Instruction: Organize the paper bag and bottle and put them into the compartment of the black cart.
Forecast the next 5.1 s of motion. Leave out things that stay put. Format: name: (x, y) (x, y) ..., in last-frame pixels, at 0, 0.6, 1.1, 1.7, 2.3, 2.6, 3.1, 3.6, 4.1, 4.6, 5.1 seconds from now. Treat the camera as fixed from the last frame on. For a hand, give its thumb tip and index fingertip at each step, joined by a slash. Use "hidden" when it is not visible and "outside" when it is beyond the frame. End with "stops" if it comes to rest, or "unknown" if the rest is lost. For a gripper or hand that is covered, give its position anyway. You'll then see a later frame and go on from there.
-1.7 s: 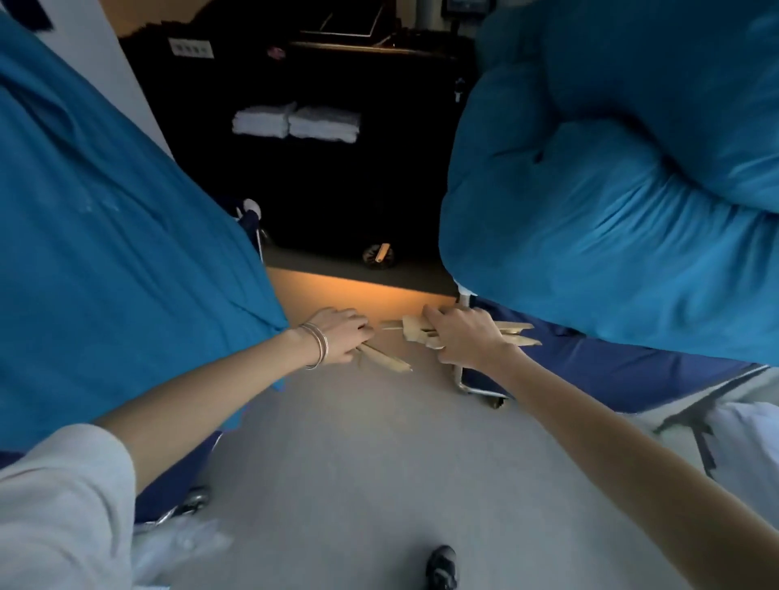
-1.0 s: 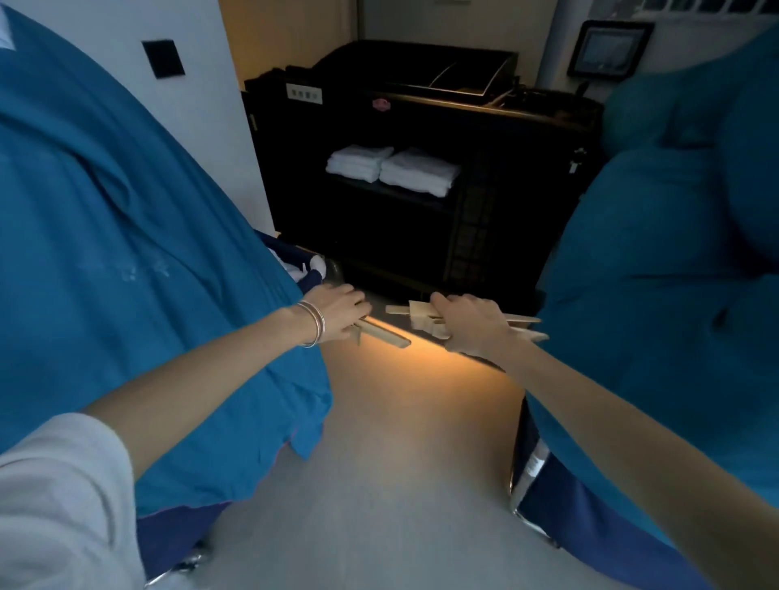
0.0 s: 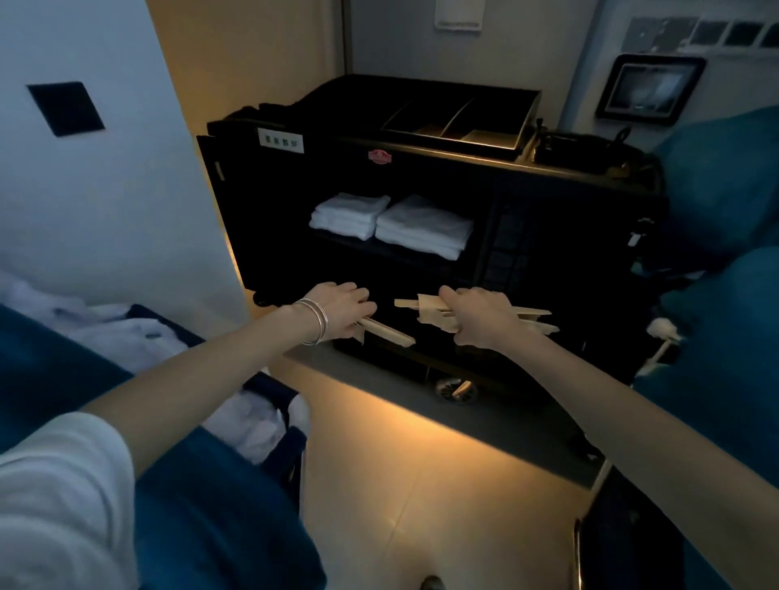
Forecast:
bunch of brown paper packets: (470, 316) (447, 211) (405, 153) (404, 110) (397, 96) (377, 97) (354, 118) (355, 118) (355, 118) hidden hidden
flat narrow brown paper packets: (383, 331) (393, 223) (359, 167) (360, 122) (360, 98) (356, 98) (350, 98) (350, 98) (350, 98) hidden hidden
left hand: (365, 320)/(374, 303) (379, 224)/(378, 211) (345, 168)/(350, 160) (345, 124)/(350, 114) (353, 104)/(355, 96) (355, 106)/(360, 93) (324, 100)/(329, 92) (351, 93)/(354, 86) (412, 116)/(419, 105) (447, 209)/(463, 205) (444, 281)/(463, 284)
right hand: (456, 332)/(446, 300) (440, 223)/(433, 202) (398, 164)/(393, 146) (399, 122)/(395, 103) (392, 105)/(387, 88) (373, 105)/(366, 87) (357, 126)/(344, 92) (361, 114)/(364, 81) (419, 124)/(428, 103) (456, 217)/(479, 204) (432, 304)/(457, 307)

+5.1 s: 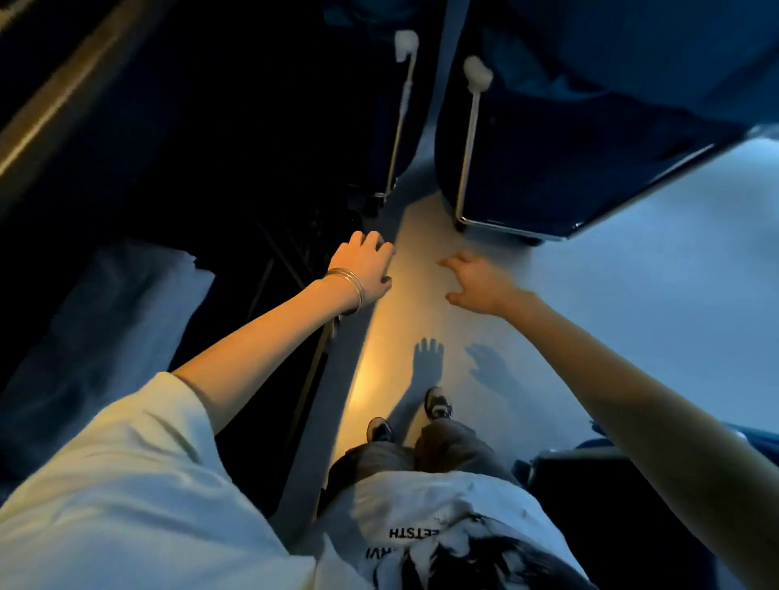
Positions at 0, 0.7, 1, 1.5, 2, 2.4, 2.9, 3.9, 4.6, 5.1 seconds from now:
left hand: (393, 274)/(391, 244) (570, 232)/(574, 206) (659, 228)/(674, 206) (767, 209)/outside outside outside outside outside outside outside
right hand: (446, 296)/(440, 258) (612, 259)/(618, 219) (699, 259)/(712, 221) outside outside outside outside outside outside outside

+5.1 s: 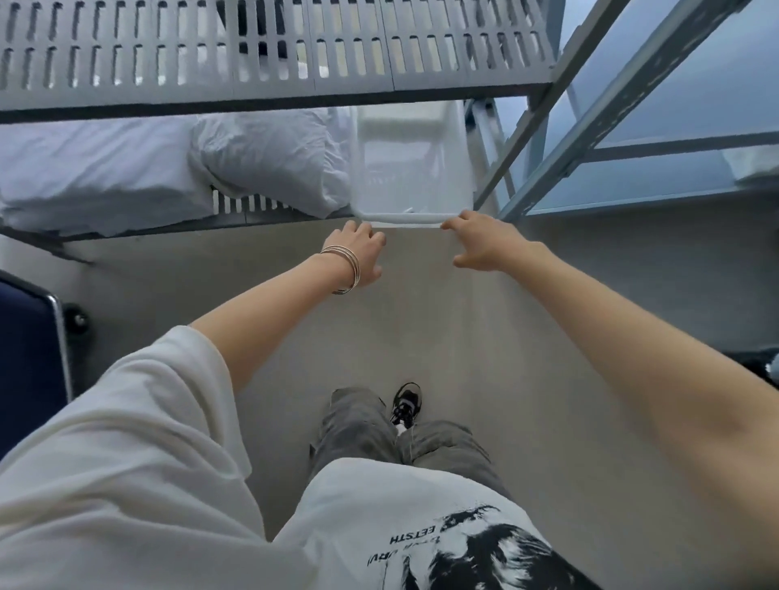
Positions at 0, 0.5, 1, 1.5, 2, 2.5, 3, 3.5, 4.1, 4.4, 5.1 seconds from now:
small clear bottle with white cap: hidden (409, 210) (409, 210) (409, 210) (412, 210) (405, 179) (390, 137) (297, 142) (100, 459) outside outside
small clear bottle with white cap: hidden (426, 198) (426, 198) (425, 205) (424, 210) (427, 186) (422, 127) (328, 126) (145, 345) (32, 589) outside
left hand: (378, 262)/(377, 236) (382, 210)/(379, 190) (397, 202)/(395, 189) (403, 214)/(398, 201) (413, 214)/(409, 207) (398, 192)/(397, 171) (380, 171)/(381, 143) (294, 184)/(283, 147) (123, 458)/(87, 435) outside outside
right hand: (456, 256)/(443, 220) (457, 196)/(445, 169) (443, 198)/(435, 181) (423, 210)/(419, 195) (422, 213)/(421, 208) (429, 185)/(427, 180) (432, 144)/(429, 130) (350, 142)/(339, 123) (167, 329)/(120, 333) (51, 560)/outside outside

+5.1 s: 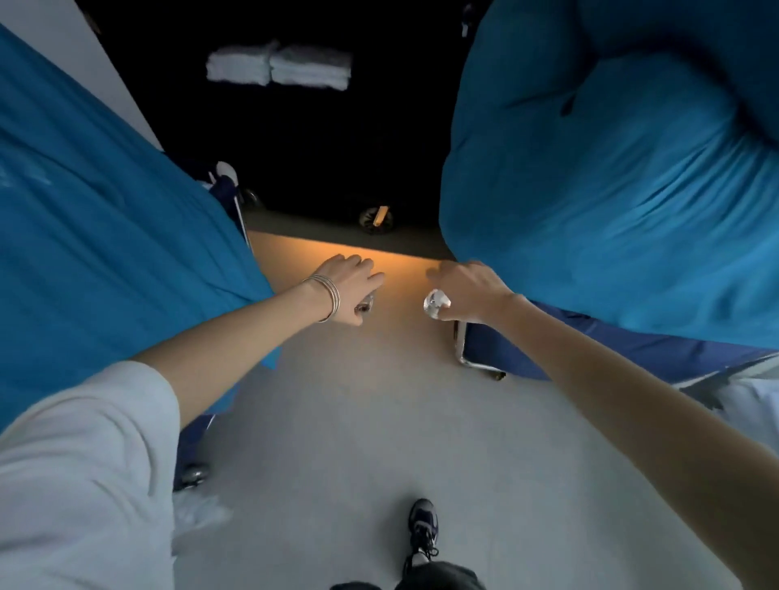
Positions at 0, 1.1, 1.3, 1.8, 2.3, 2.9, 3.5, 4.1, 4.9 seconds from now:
small clear bottle with white cap: (365, 302) (288, 131) (284, 114) (287, 56) (277, 25) outside outside outside outside
small clear bottle with white cap: (437, 304) (330, 115) (324, 99) (318, 35) (304, 10) outside outside outside outside
left hand: (359, 310)/(371, 278) (287, 135)/(296, 107) (284, 117)/(292, 92) (288, 62)/(293, 39) (278, 32)/(281, 11) outside outside outside outside
right hand: (436, 305)/(433, 279) (331, 128)/(334, 109) (325, 112)/(327, 95) (320, 48)/(321, 34) (308, 24)/(309, 11) outside outside outside outside

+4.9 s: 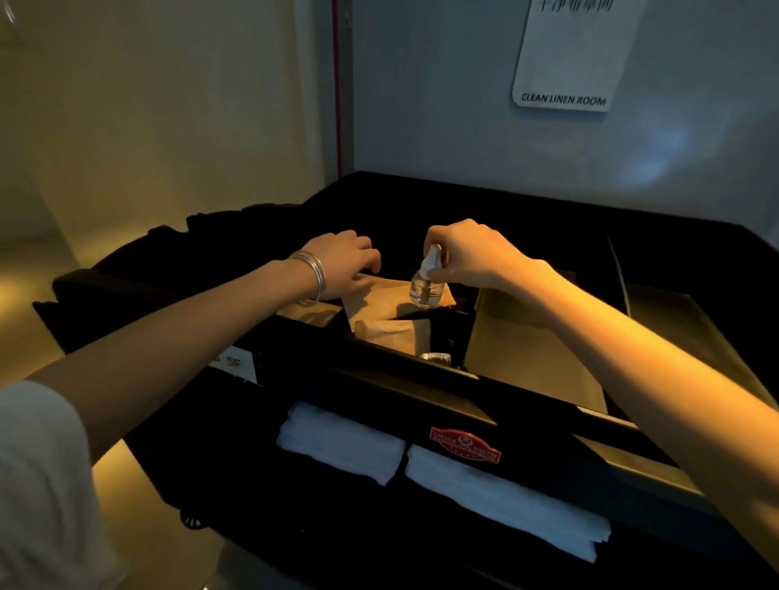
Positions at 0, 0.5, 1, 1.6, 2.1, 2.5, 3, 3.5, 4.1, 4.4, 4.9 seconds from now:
small clear bottle with white cap: (436, 359) (436, 359) (436, 359) (436, 359) (436, 359) (436, 359) (425, 354) (332, 240) (306, 256) stops
small clear bottle with white cap: (427, 280) (349, 243) (323, 254) (318, 252) (317, 246) stops
left hand: (382, 274)/(381, 259) (297, 241)/(302, 232) (290, 248)/(298, 241) (286, 250)/(296, 248) (314, 265)/(322, 264) (291, 321)/(304, 308) (301, 317)/(312, 308) (291, 280)/(307, 272) (283, 285)/(297, 283) (282, 291)/(293, 287) (260, 295)/(269, 295)
right hand: (428, 272)/(427, 249) (352, 236)/(351, 217) (323, 245)/(323, 234) (317, 246)/(320, 232) (371, 253)/(367, 243) (427, 329)/(426, 322) (415, 360)/(393, 352) (328, 250)/(333, 223) (304, 257)/(306, 233) (305, 288)/(303, 283) (323, 317)/(278, 301)

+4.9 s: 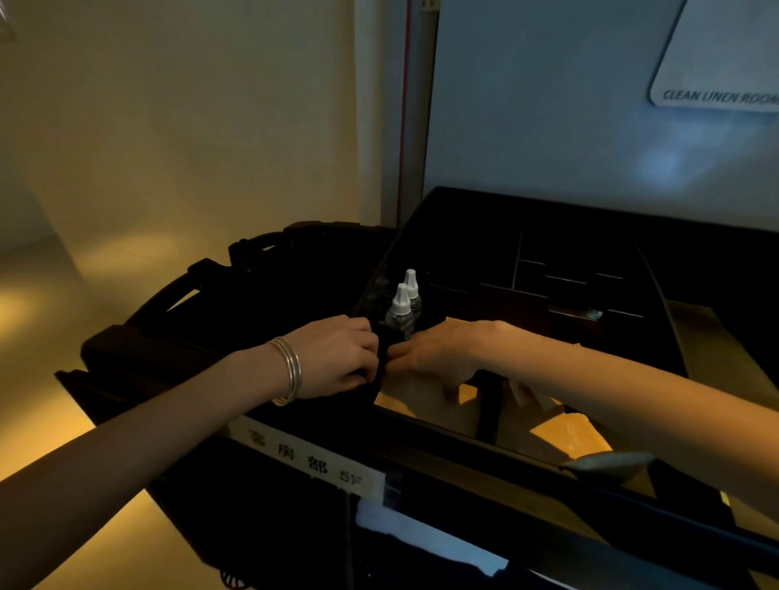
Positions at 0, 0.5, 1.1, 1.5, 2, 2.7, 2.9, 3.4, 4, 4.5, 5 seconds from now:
short wide brown paper bag: (426, 401) (403, 354) (385, 385) (379, 390) stops
long brown paper sleeve: (539, 363) (539, 363) (539, 363) (539, 363) (551, 358) (561, 274) (538, 283) (542, 279) (543, 253) (461, 173) (450, 259)
left hand: (371, 377)/(379, 373) (348, 336)/(362, 331) (367, 362)/(394, 378) (420, 360)/(435, 373) (522, 346)/(545, 344) (553, 247)/(531, 251) (526, 257)/(522, 247) (523, 257)/(521, 243) (526, 269)/(528, 260) (442, 195)/(447, 184) (443, 254)/(446, 256)
right hand: (444, 395)/(378, 372) (420, 311)/(421, 312) (396, 331)/(399, 333) (530, 316)/(519, 316) (561, 344)/(555, 341) (554, 269)/(550, 263) (535, 281)/(529, 273) (541, 292)/(546, 284) (548, 276)/(548, 268) (543, 236)/(539, 232) (530, 253)/(525, 251)

